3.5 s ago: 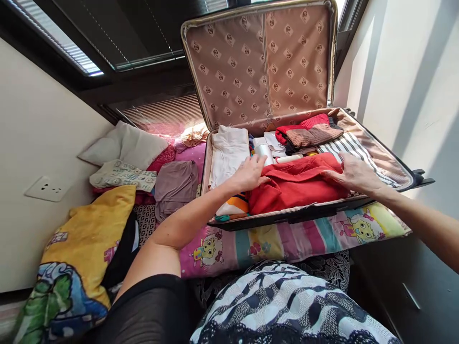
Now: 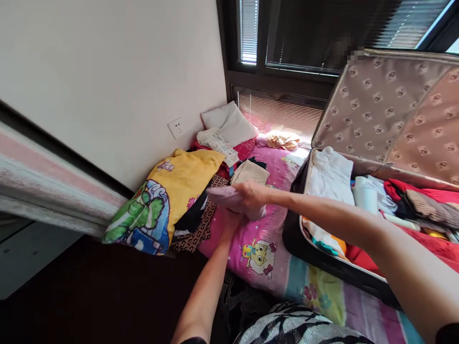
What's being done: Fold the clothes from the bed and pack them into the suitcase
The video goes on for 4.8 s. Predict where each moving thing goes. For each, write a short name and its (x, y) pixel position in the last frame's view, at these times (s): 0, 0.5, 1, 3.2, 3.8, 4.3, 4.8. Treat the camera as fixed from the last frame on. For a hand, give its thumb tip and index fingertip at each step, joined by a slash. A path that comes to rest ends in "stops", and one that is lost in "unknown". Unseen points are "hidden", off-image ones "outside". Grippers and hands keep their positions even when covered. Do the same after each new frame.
mauve garment: (233, 199) (311, 201) (434, 204) (419, 220) stops
cream garment: (250, 175) (250, 175) hidden hidden (270, 157) (336, 210) (413, 187)
dark green garment: (259, 164) (259, 164) (259, 164) (259, 164) (254, 193) (263, 172) (263, 172)

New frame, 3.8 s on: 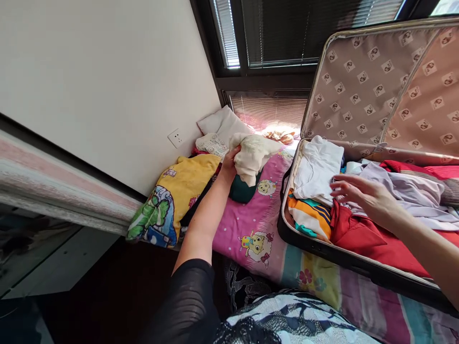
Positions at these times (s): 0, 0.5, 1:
cream garment: (252, 155) (302, 196) (370, 167)
dark green garment: (242, 189) (252, 169) (252, 169)
left hand: (243, 143)/(245, 145) (287, 184)/(292, 177) (330, 167)/(333, 159)
right hand: (337, 182)/(330, 181) (323, 198)/(318, 187) (398, 167)/(386, 146)

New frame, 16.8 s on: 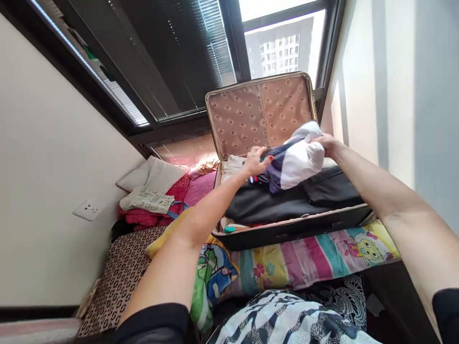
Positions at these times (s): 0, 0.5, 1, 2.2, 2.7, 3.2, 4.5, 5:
yellow cartoon-print towel: (197, 260) (197, 260) (197, 260) (197, 260) (192, 258) (189, 260) (152, 256) (152, 256)
navy and white garment: (294, 160) (312, 157) (304, 162) hidden hidden hidden hidden (290, 169)
beige and brown patterned garment: (125, 277) (125, 277) (125, 277) hidden (135, 272) (136, 269) (81, 280) (113, 240)
left hand: (274, 157)/(269, 149) (312, 175)/(305, 156) (310, 177)/(305, 165) unknown

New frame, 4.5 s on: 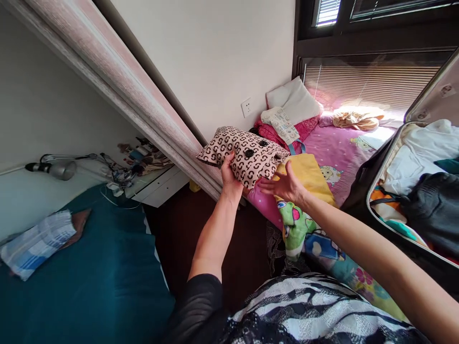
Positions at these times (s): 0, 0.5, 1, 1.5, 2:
beige and brown patterned garment: (244, 156) (432, 166) outside outside outside
left hand: (234, 152)/(239, 147) (354, 196)/(340, 156) outside outside outside
right hand: (284, 157)/(267, 168) (408, 114)/(382, 122) outside (455, 215)/outside (435, 217)/(434, 195)

